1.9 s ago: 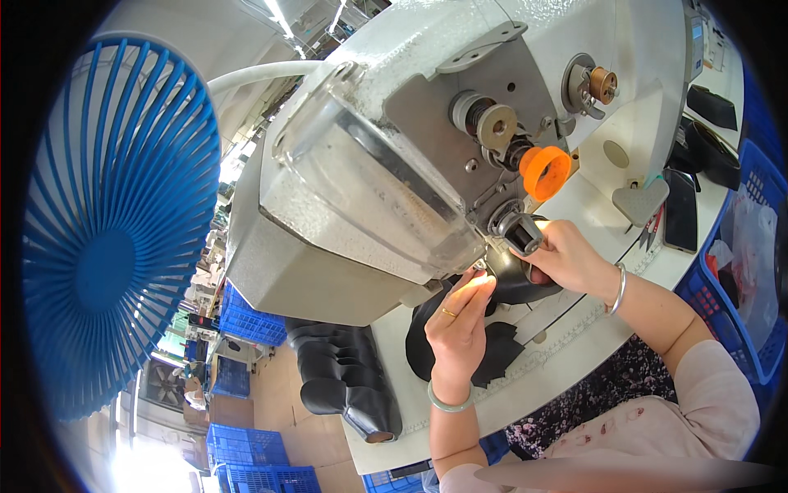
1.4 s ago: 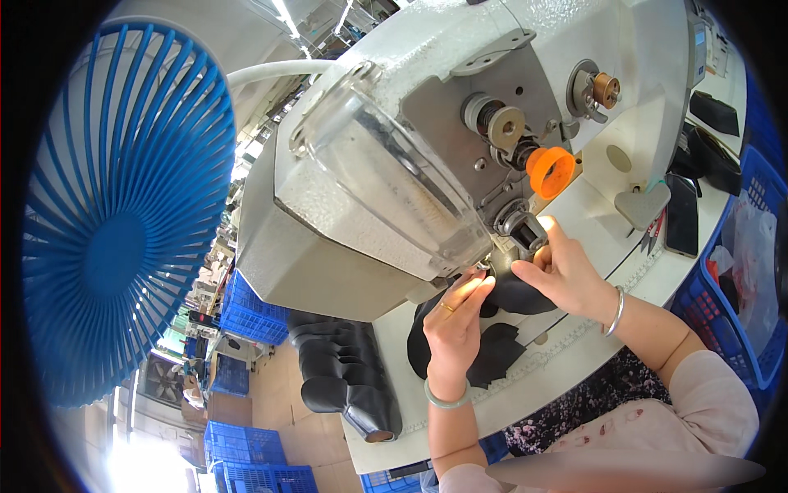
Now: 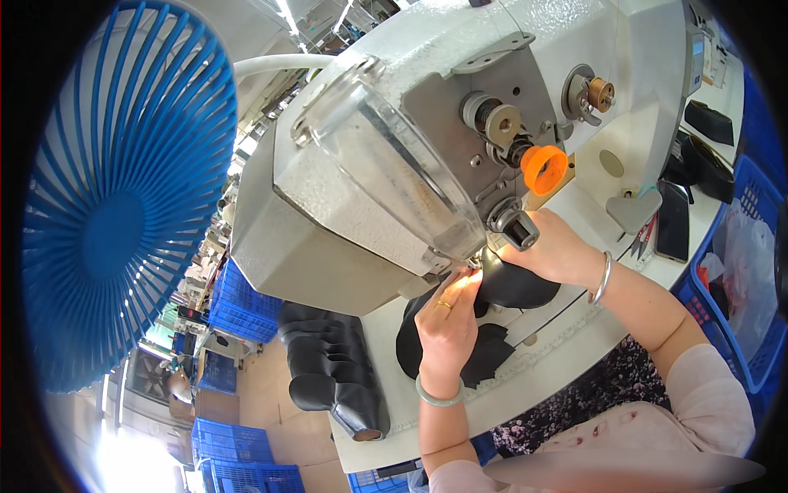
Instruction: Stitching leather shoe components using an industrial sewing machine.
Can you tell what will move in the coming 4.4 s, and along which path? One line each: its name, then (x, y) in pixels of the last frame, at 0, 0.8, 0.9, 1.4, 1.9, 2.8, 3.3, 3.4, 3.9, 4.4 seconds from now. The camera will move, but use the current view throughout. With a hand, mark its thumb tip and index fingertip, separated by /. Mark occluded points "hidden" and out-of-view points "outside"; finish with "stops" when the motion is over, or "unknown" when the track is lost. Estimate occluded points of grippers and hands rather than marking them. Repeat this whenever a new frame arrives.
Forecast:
black leather shoe upper: (512, 279) (514, 271) (514, 271) (502, 272) (494, 269) (479, 297) (479, 301) (481, 303) (518, 330) (523, 355)
left hand: (467, 289)/(476, 278) (468, 297)/(480, 280) (466, 294)/(479, 280) (470, 297)/(480, 283) (470, 293)/(481, 278) (463, 284)/(470, 276) (459, 290)/(467, 282) (464, 294)/(471, 287) (526, 371)/(512, 335) (515, 394)/(494, 364)
right hand: (500, 247)/(505, 238) (499, 241)/(500, 233) (498, 240)/(499, 229) (517, 278)/(506, 257) (526, 257)/(502, 253) (511, 249)/(500, 241) (520, 239)/(508, 216) (522, 233)/(524, 213) (588, 399)/(580, 381) (564, 378)/(543, 359)

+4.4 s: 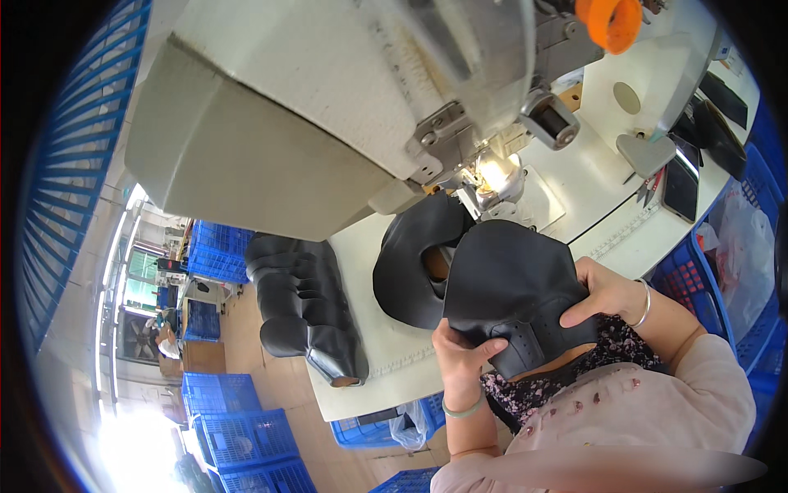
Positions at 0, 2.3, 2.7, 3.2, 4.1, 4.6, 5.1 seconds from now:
black leather shoe upper: (515, 296) (322, 349) stops
black leather shoe quarter piece: (720, 139) (602, 246) (584, 282) (530, 221) (523, 222) stops
curved black leather vamp piece: (400, 265) (400, 265) (400, 265) (444, 225) (498, 279) stops
left hand: (507, 341)/(484, 304) (563, 327)/(566, 277) (574, 321)/(572, 311) (439, 240)/(431, 214) (486, 239)/(483, 198) stops
right hand: (562, 328)/(540, 303) (627, 268)/(613, 252) (589, 260)/(551, 227) (556, 203)/(536, 202) (527, 205)/(512, 199) (530, 195)/(513, 197) (528, 195)/(513, 198)

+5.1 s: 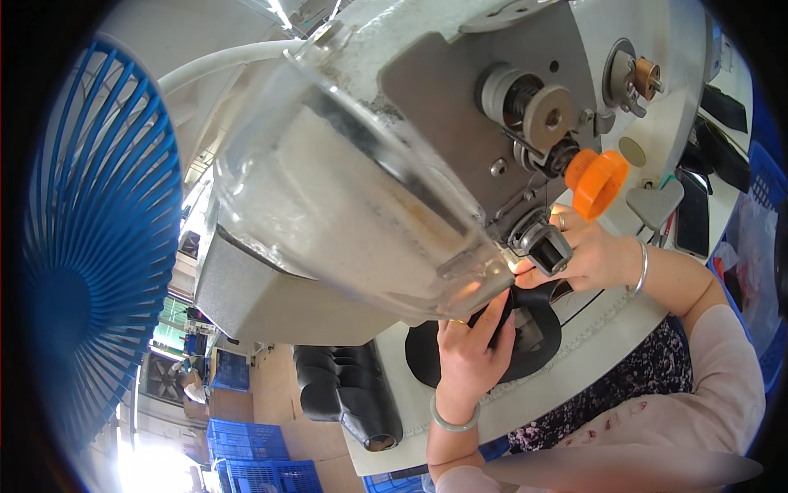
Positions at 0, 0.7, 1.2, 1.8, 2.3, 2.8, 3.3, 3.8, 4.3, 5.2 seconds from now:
black leather shoe quarter piece: (542, 287) (546, 260) (540, 275) (530, 286) (522, 288) (524, 286) (525, 291) (519, 293) (523, 287) (531, 280)
curved black leather vamp piece: (517, 360) (517, 355) (518, 366) (510, 359) (506, 371) (507, 361) (511, 357) (514, 353) (524, 351) (536, 331)
left hand: (506, 314)/(504, 285) (487, 316)/(500, 282) (484, 312)/(499, 285) (482, 306)/(496, 279) (477, 304)/(484, 282) (485, 307)/(497, 284) (484, 303)/(496, 276) (483, 306)/(491, 281) (494, 305)/(494, 278) (478, 317)/(469, 294)
right hand: (545, 275)/(531, 282) (539, 315)/(560, 295) (530, 293)/(545, 332) (525, 277)/(542, 318) (524, 287)/(544, 305) (522, 282)/(542, 310) (522, 266)/(557, 296) (518, 262)/(538, 238) (521, 273)/(531, 226) (521, 259)/(525, 232)

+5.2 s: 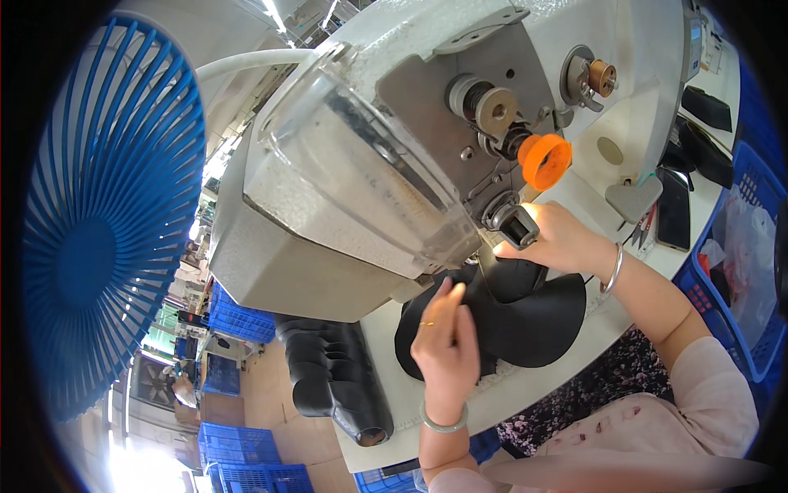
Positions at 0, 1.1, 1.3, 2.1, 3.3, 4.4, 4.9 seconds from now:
black leather shoe quarter piece: (515, 274) (532, 270) (533, 273) (520, 271) (530, 255) (545, 258) (546, 259)
curved black leather vamp piece: (522, 325) (524, 341) (523, 343) (521, 335) (547, 303) (512, 334) (542, 323)
left hand: (464, 309)/(455, 287) (511, 351)/(502, 325) (513, 352)/(500, 324) (485, 316)/(482, 279) (476, 317)/(488, 275) (489, 314)/(481, 285) (484, 322)/(496, 283)
right hand: (504, 253)/(508, 229) (517, 261)/(523, 247) (515, 258)/(522, 251) (519, 256)/(521, 249) (513, 229)/(533, 225) (509, 225)/(506, 226) (507, 223)/(517, 223)

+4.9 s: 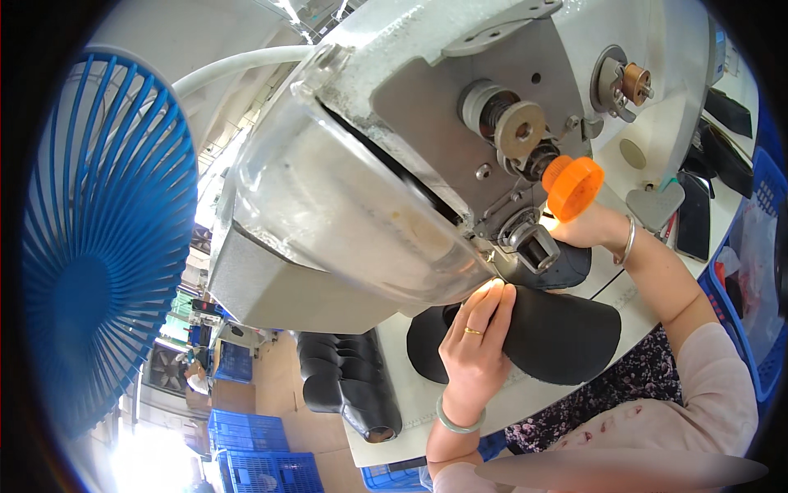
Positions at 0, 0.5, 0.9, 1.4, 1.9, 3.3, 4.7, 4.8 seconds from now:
black leather shoe quarter piece: (561, 266) (561, 260) (563, 250) (564, 257) (557, 264) (549, 273) (540, 286) (542, 287)
curved black leather vamp piece: (554, 333) (549, 324) (552, 292) (552, 322) (538, 323) (539, 325) (516, 333) (526, 331)
left hand: (496, 328)/(509, 290) (508, 314)/(502, 279) (492, 304)/(485, 285) (496, 322)/(501, 282) (483, 317)/(492, 278) (505, 330)/(516, 287) (500, 323)/(504, 289) (497, 328)/(507, 289)
right hand: (523, 228)/(534, 227) (526, 223)/(520, 219) (526, 222)/(521, 218) (525, 219)/(532, 216) (525, 214)/(541, 221) (530, 242)/(545, 238) (524, 242)/(536, 231) (526, 243)/(537, 231)

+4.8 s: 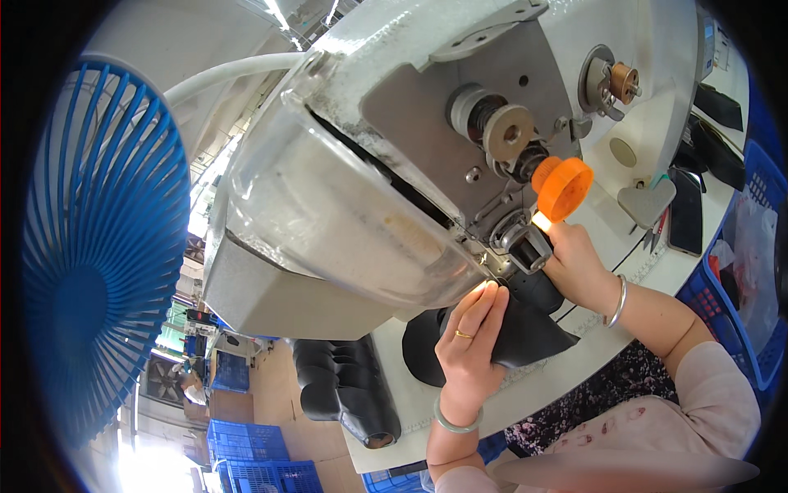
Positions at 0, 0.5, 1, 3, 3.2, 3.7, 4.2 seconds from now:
black leather shoe quarter piece: (537, 288) (533, 283) (528, 278) (527, 279) (525, 278) (527, 277) (522, 268)
curved black leather vamp piece: (522, 333) (521, 330) (519, 326) (513, 327) (515, 322) (517, 323) (517, 306)
left hand: (493, 331)/(502, 292) (488, 335)/(505, 291) (484, 325)/(499, 287) (480, 332)/(494, 289) (482, 333)/(498, 290) (477, 328)/(498, 289) (471, 320)/(489, 281)
right hand: (519, 246)/(530, 233) (520, 241)/(529, 228) (516, 234)/(527, 217) (513, 227)/(528, 219) (512, 229)/(527, 221) (512, 227)/(527, 217) (506, 215)/(522, 214)

